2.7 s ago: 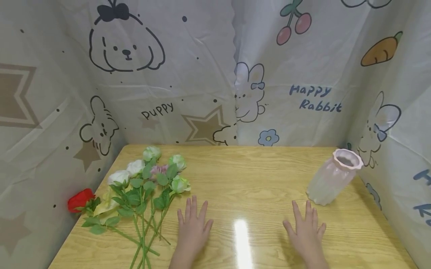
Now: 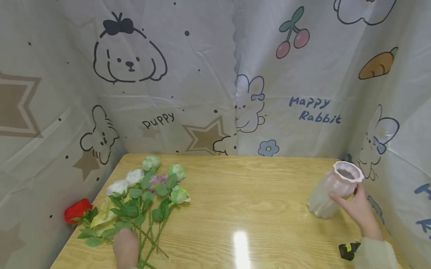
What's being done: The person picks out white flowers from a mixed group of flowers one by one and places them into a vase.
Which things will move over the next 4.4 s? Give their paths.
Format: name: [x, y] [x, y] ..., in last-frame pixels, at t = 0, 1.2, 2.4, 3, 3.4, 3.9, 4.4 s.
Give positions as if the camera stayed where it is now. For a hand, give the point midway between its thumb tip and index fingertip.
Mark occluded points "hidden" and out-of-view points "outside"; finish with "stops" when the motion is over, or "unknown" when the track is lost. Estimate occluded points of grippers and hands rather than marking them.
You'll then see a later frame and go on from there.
pink ribbed vase: [333, 191] [333, 191] [321, 194] [304, 193] [296, 194] stops
white rose with dark leaves: [125, 209] [124, 209] [145, 160] [175, 139] [209, 123] [270, 109] [306, 99]
left hand: [132, 234] [131, 233] [151, 184] [176, 166] [208, 152] [259, 139] [296, 133]
right hand: [333, 182] [330, 184] [320, 185] [300, 183] [293, 183] stops

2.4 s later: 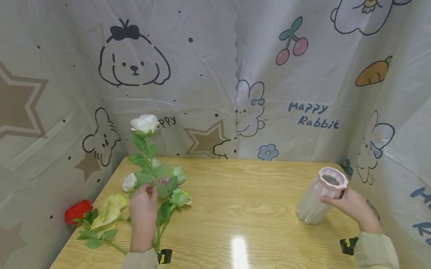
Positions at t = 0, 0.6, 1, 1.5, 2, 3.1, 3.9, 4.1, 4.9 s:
pink ribbed vase: [320, 197] [303, 195] [295, 196] [295, 197] [296, 198] [297, 202] stops
white rose with dark leaves: [147, 161] [177, 140] [211, 125] [270, 112] [305, 103] [307, 147] [304, 159] stops
left hand: [152, 185] [178, 167] [209, 154] [260, 141] [296, 135] [292, 169] [276, 167] [269, 166] [236, 168]
right hand: [319, 188] [299, 186] [293, 186] stops

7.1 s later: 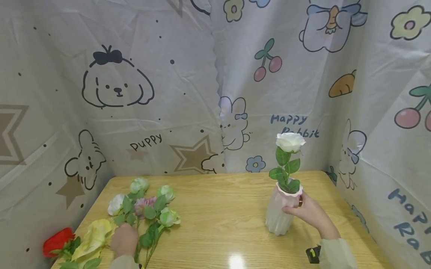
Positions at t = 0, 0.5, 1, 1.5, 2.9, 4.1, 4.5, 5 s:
white rose with pale leaves: [126, 225] [128, 226] [123, 212] [136, 191] [213, 146] [271, 119] [282, 102] [279, 112]
left hand: [131, 227] [127, 236] [123, 223] [137, 198] [208, 149] [268, 124] [280, 114] [278, 121]

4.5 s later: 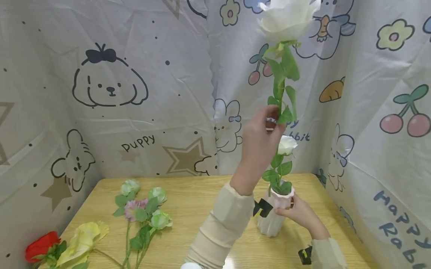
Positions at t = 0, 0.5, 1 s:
white rose with pale leaves: [280, 105] [275, 114] [284, 147]
left hand: [275, 117] [273, 123] [277, 156]

